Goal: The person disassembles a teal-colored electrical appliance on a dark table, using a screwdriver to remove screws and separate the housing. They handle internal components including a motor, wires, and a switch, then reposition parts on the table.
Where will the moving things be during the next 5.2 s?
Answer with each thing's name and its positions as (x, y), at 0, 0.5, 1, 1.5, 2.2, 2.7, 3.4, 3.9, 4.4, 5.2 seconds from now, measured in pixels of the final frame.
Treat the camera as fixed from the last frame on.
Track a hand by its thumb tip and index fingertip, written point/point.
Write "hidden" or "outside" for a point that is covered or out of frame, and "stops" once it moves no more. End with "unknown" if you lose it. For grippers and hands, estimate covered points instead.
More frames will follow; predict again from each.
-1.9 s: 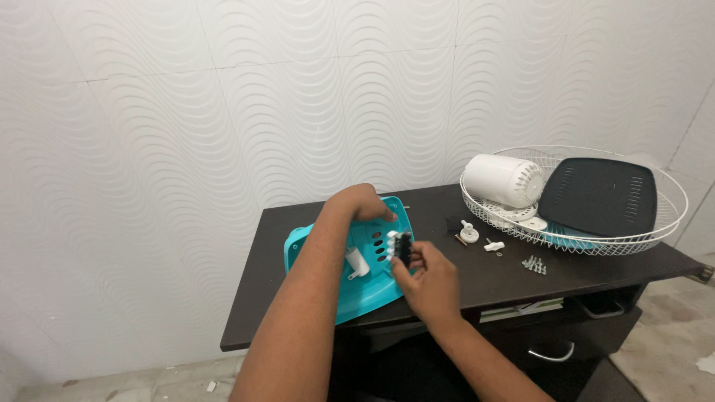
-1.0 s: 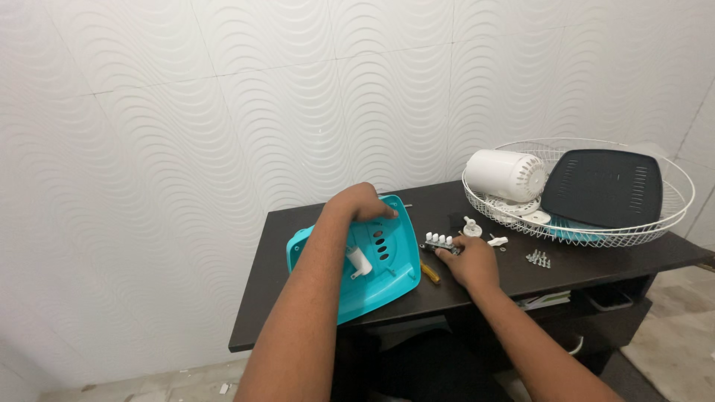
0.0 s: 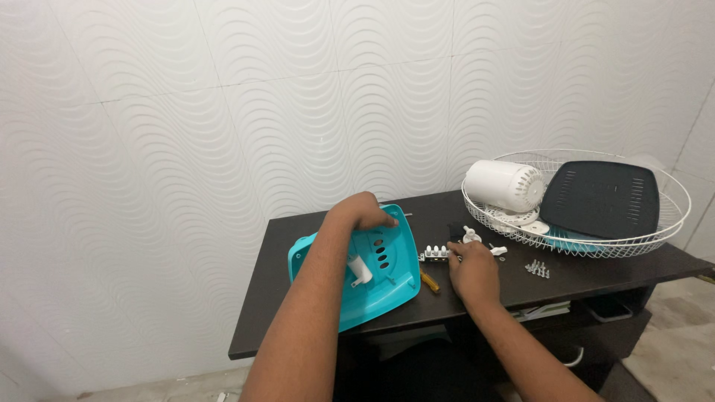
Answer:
right hand: (449, 255)/(450, 245) (448, 262)/(448, 239) (447, 259)/(439, 248) (445, 256)/(442, 245) (439, 253)/(442, 251) (435, 260)/(437, 256) (443, 260)/(440, 237) (441, 259)/(441, 249) (438, 256)/(439, 247) (441, 263)/(439, 241)

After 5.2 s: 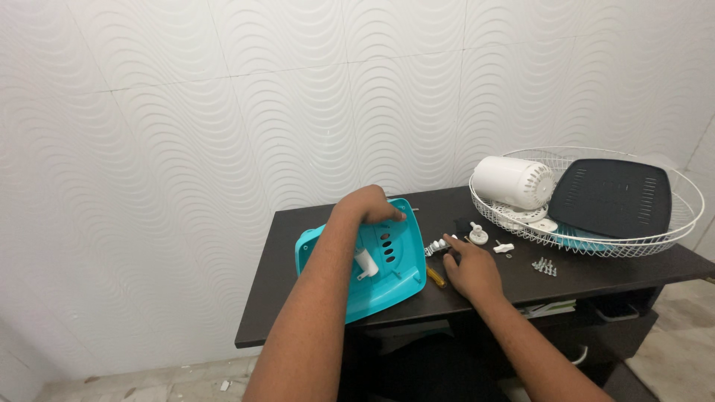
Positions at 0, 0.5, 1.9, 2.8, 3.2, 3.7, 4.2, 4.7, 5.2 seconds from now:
teal fan base with stand: (366, 265) (366, 268) (356, 269) (356, 269) (347, 263) (343, 264) stops
white wired capacitor: (366, 262) (366, 262) (366, 262) (366, 262) (366, 262) (337, 270) (334, 273) (348, 319) (346, 319)
left hand: (402, 222)/(379, 213) (403, 221)/(394, 203) unknown
right hand: (447, 258)/(446, 236) (446, 255)/(449, 238) (444, 259)/(446, 246) (431, 240)/(425, 231) (390, 253)/(413, 222) (398, 252)/(402, 231) (398, 253)/(403, 234) (395, 255)/(399, 237) (392, 250)/(395, 251)

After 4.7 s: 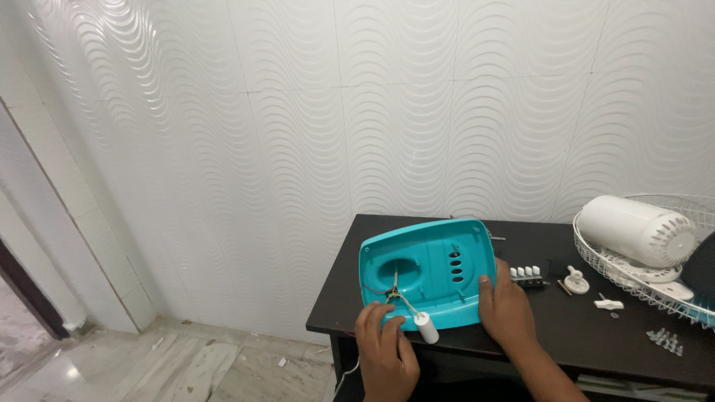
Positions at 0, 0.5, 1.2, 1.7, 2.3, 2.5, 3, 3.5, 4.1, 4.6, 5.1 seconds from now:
teal fan base with stand: (428, 275) (428, 273) (399, 282) stops
white wired capacitor: (426, 327) (420, 327) hidden hidden hidden (336, 320) (335, 330) (332, 332) (341, 329) (369, 339) (369, 339)
left hand: (398, 335)/(398, 319) (394, 332)/(372, 310) (387, 333)/(357, 312) (362, 322)/(361, 304) (342, 298)/(340, 282) (346, 309)/(325, 292) (345, 332)/(327, 319) (335, 345)/(323, 330) (329, 342)/(323, 333) (348, 360)/(341, 349) (360, 366)/(360, 356)
right hand: (484, 278)/(491, 261) (482, 272)/(483, 274) (470, 284)/(465, 297) (459, 290)/(457, 301) (453, 300)/(454, 297) (454, 300)/(454, 296) (457, 300)/(459, 297) (460, 298)/(462, 295) stops

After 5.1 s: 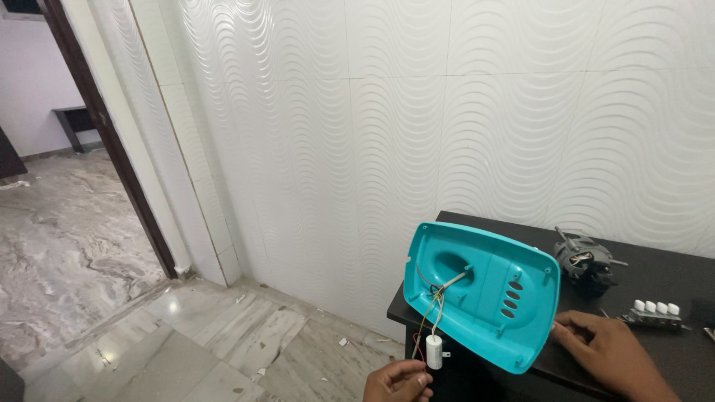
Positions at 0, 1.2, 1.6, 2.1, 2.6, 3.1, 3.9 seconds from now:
teal fan base with stand: (481, 294) (481, 294) (481, 294) (486, 293) (445, 267) (437, 250) (448, 243)
white wired capacitor: (435, 352) (435, 352) (427, 336) (484, 340) (437, 318) (429, 302) (417, 279)
left hand: (421, 376)/(422, 366) (445, 375)/(407, 360) (466, 371)/(413, 333) (538, 381)/(502, 320) (447, 338)/(436, 302) (420, 310)/(412, 278) (434, 292)/(405, 263)

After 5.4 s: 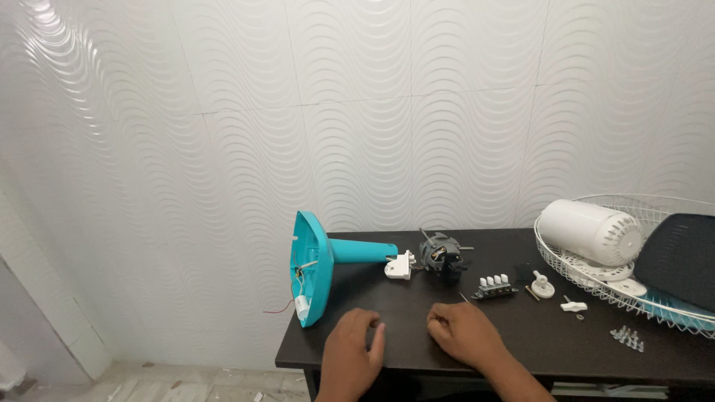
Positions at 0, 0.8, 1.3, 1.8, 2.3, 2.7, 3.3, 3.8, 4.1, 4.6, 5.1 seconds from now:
grey metal fan motor: (442, 257) (448, 253) (452, 253) (432, 269) (440, 283) (441, 282) (435, 283) (432, 284) stops
left hand: (381, 327)/(374, 318) (460, 263)/(435, 237) (471, 283)/(455, 240) (455, 302)/(434, 252) (445, 291)/(423, 262) (432, 278)/(424, 266) (414, 285)/(412, 262) (437, 283)/(421, 258) (436, 281)/(418, 257) stops
right hand: (434, 322)/(433, 323) (441, 316)/(453, 326) (461, 294)/(466, 300) (470, 295)/(473, 295) (458, 292)/(466, 291) (443, 307)/(455, 275) (461, 304)/(460, 270) (444, 296)/(448, 279) (457, 285)/(451, 282) (467, 292)/(463, 289) (688, 340)/(678, 334)

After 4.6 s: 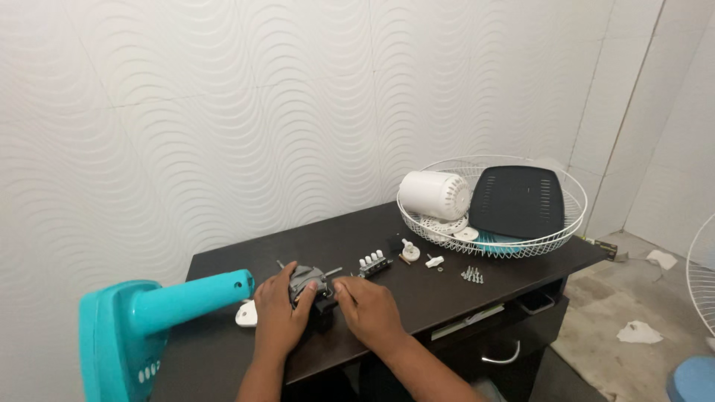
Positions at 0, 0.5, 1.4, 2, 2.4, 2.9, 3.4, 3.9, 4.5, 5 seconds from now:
left hand: (313, 285)/(293, 264) (311, 284)/(293, 264) (310, 283)/(293, 262) (300, 279)/(292, 265) (292, 280)/(289, 265) (295, 280)/(290, 264) (296, 282)/(283, 268) (297, 279)/(277, 274) (262, 280)/(245, 279) (264, 280)/(237, 278)
right hand: (342, 285)/(339, 281) (501, 269)/(495, 266) (477, 265)/(477, 266) (479, 265)/(478, 266) (485, 266)/(479, 265) (491, 268)/(487, 268) stops

